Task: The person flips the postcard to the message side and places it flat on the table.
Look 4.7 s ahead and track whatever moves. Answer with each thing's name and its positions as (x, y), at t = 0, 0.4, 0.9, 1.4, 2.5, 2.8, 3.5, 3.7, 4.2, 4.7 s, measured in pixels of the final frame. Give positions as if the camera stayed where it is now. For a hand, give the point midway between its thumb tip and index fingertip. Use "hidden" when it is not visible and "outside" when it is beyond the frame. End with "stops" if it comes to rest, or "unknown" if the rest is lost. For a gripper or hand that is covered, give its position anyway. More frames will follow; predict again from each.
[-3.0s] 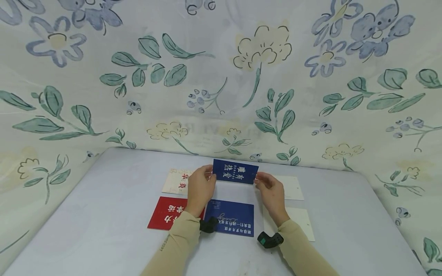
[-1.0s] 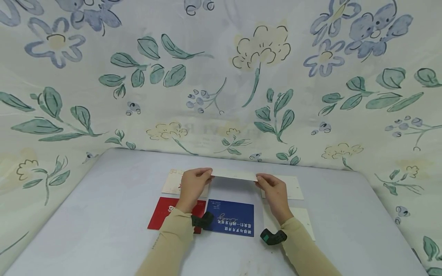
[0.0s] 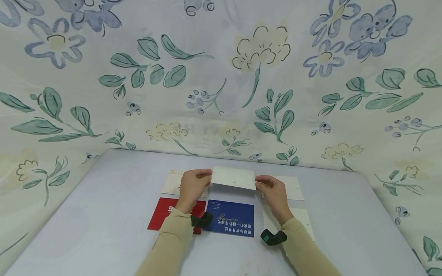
left hand: (201, 173) (201, 174) (202, 178) (203, 180) (204, 182) (205, 181) (207, 177) (204, 180) (197, 189) (201, 203)
right hand: (244, 180) (244, 182) (244, 184) (244, 185) (242, 188) (242, 188) (238, 187) (237, 188) (242, 195) (241, 206)

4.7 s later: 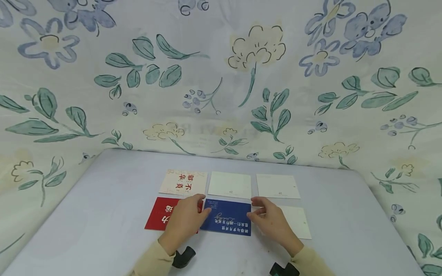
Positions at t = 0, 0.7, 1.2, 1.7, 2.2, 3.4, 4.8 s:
blue postcard with small text and gold script: (227, 217) (227, 217) (227, 217) (228, 217) (228, 215) (229, 208) (229, 202)
left hand: (198, 203) (201, 213) (202, 213) (202, 212) (203, 211) (198, 204) (195, 200)

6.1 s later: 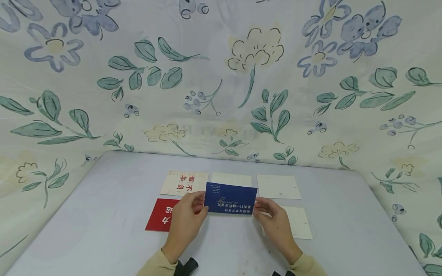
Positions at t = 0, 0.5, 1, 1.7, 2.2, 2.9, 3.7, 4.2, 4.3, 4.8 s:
blue postcard with small text and gold script: (231, 199) (231, 198) (232, 196) (231, 199) (231, 200) (232, 203) (231, 206) (231, 210) (231, 211) (230, 214)
left hand: (196, 199) (196, 198) (196, 196) (197, 198) (196, 197) (196, 196) (196, 201) (196, 206) (197, 207) (198, 212)
right hand: (243, 203) (244, 201) (245, 201) (246, 200) (247, 200) (245, 201) (245, 206) (245, 209) (244, 210) (244, 214)

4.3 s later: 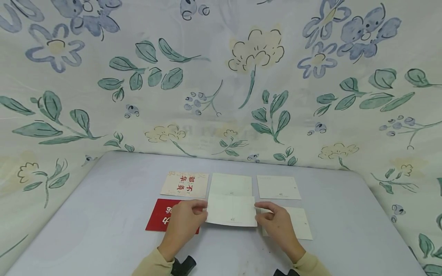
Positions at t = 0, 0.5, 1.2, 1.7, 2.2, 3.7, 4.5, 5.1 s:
blue postcard with small text and gold script: (231, 211) (230, 214) (229, 215) (229, 216) (241, 211) stops
left hand: (197, 207) (198, 212) (199, 211) (199, 213) (198, 211) (168, 184) (151, 169) (151, 172)
right hand: (244, 210) (244, 214) (242, 214) (240, 216) (240, 215) (220, 194) (198, 181) (193, 178)

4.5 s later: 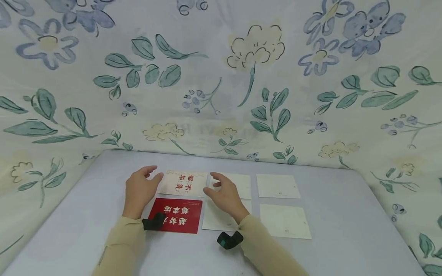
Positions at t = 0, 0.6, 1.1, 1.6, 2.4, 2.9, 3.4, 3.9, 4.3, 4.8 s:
cream postcard with red characters: (183, 183) (183, 183) (180, 184) (180, 183) (181, 177) (181, 175) (181, 173) (180, 171) stops
right hand: (197, 180) (192, 177) (187, 179) (187, 177) (192, 175) stops

